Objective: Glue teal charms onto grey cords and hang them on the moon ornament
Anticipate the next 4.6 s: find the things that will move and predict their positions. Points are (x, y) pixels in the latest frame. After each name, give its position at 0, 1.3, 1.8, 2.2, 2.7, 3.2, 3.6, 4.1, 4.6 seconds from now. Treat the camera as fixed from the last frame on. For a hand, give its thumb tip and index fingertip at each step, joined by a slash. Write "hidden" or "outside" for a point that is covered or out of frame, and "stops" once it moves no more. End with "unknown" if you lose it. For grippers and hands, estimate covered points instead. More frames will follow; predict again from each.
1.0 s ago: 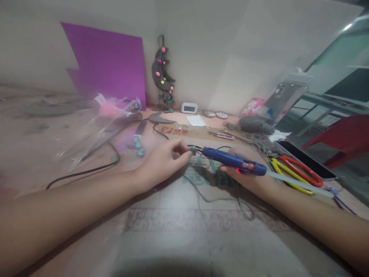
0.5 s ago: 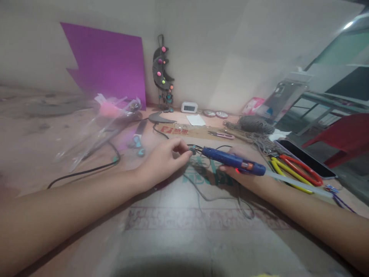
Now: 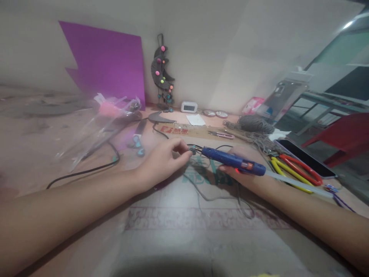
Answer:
blue hot glue gun: (232, 160) (232, 159) (233, 159) (232, 159) (232, 160) (232, 159) (234, 158) (272, 125) (213, 108)
right hand: (219, 164)/(226, 166) (221, 162)/(228, 166) (221, 162)/(227, 166) (220, 163)/(225, 165) (219, 163)/(224, 165) (218, 165)/(227, 166) (221, 161)/(229, 164) (250, 131)/(241, 133) (209, 115)/(213, 116)

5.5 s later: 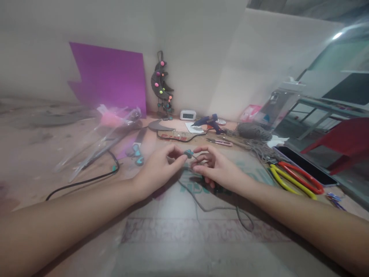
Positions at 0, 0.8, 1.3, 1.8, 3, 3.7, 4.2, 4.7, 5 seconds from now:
teal charm on grey cord: (189, 154) (192, 159) stops
left hand: (186, 156)/(183, 160) (189, 162)/(185, 165) (189, 161)/(184, 165) (189, 162)/(186, 165) (189, 159)/(189, 153) (191, 162)/(191, 160) (191, 163)/(191, 162) (189, 161)/(189, 159) (189, 161)/(188, 161)
right hand: (194, 168)/(195, 153) (201, 162)/(202, 168) (200, 163)/(199, 158) (201, 162)/(202, 166) (199, 164)/(199, 156) (201, 164)/(199, 170) (200, 165)/(200, 173) (199, 166)/(198, 162) (199, 166)/(198, 161)

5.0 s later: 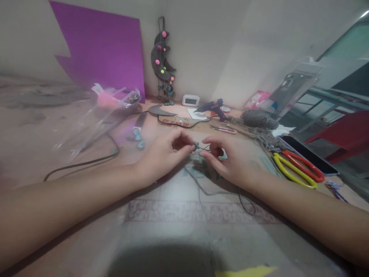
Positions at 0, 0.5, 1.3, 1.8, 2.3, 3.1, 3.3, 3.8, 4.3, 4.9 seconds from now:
left hand: (193, 147)/(191, 146) (194, 148)/(192, 148) (198, 154)/(194, 151) (194, 149)/(193, 149) (196, 150)/(196, 151) (195, 148)/(195, 146) (199, 150)/(198, 143) (196, 149)/(193, 154) (196, 147)/(194, 152) (198, 150)/(194, 156)
right hand: (203, 151)/(202, 147) (202, 151)/(201, 153) (201, 149)/(203, 160) (199, 154)/(202, 156) (203, 148)/(204, 152) (198, 153)/(200, 154) (200, 152)/(202, 156) (200, 153)/(203, 153) (202, 149)/(205, 157) (202, 153)/(201, 152)

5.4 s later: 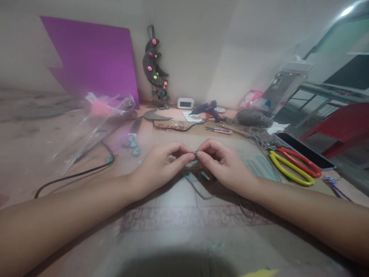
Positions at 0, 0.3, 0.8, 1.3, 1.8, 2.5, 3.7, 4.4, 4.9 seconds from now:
pink thread snips: (220, 130) (220, 130) (220, 130) (220, 130) (220, 130) (220, 130) (217, 130) (214, 137) (210, 150)
left hand: (194, 157)/(192, 162) (191, 154)/(189, 161) (190, 151)/(188, 158) (191, 150)/(191, 156) (193, 153)/(189, 161) (180, 135)/(185, 143) (191, 152)/(189, 156) (188, 151)/(186, 156) (187, 152)/(186, 156)
right hand: (196, 154)/(198, 159) (196, 155)/(196, 158) (193, 156)/(190, 151) (196, 152)/(199, 157) (194, 157)/(196, 159) (195, 154)/(198, 159) (221, 133)/(215, 129) (210, 142)/(205, 128) (204, 158)/(201, 139)

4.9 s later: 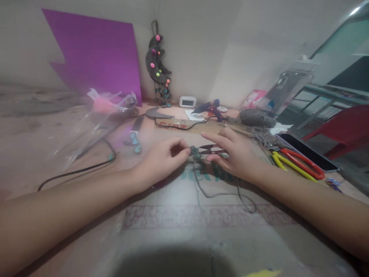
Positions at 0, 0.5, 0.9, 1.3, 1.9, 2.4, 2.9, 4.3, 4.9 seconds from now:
pink thread snips: (212, 149) (206, 148) (205, 148) (205, 150) (206, 150) (209, 145) (210, 139) stops
right hand: (207, 157)/(203, 137) (210, 150)/(201, 142) (209, 150)/(201, 143) (209, 150)/(201, 144) (209, 151)/(202, 145) (210, 148)/(204, 139) (211, 138)/(207, 127) (200, 150)/(198, 149) (199, 152)/(201, 155)

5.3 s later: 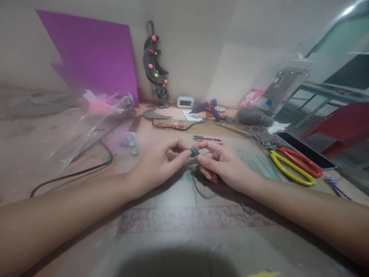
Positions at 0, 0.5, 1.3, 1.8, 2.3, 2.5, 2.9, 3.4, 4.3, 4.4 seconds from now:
blue hot glue gun: (206, 107) (206, 107) (206, 107) (206, 107) (206, 107) (206, 107) (206, 107) (206, 107) (212, 100) (216, 97)
teal charm on grey cord: (194, 152) (196, 154) (194, 155) (195, 152) (192, 148) (193, 149) (193, 147) (193, 152) (192, 144) (192, 144)
left hand: (190, 152)/(187, 157) (193, 157)/(191, 157) (192, 154)/(188, 160) (190, 155)/(187, 159) (188, 152)/(184, 156) (188, 152)/(184, 156) (189, 150)/(185, 153) (189, 154)/(185, 157) (191, 145)/(186, 150) (190, 145)/(186, 149)
right hand: (195, 156)/(193, 153) (197, 153)/(200, 154) (195, 157)/(198, 157) (195, 156)/(196, 151) (196, 157)/(197, 164) (196, 156)/(197, 165) (196, 160)/(197, 167) (225, 126)/(223, 123) (214, 111)/(213, 105) (217, 108)/(217, 102)

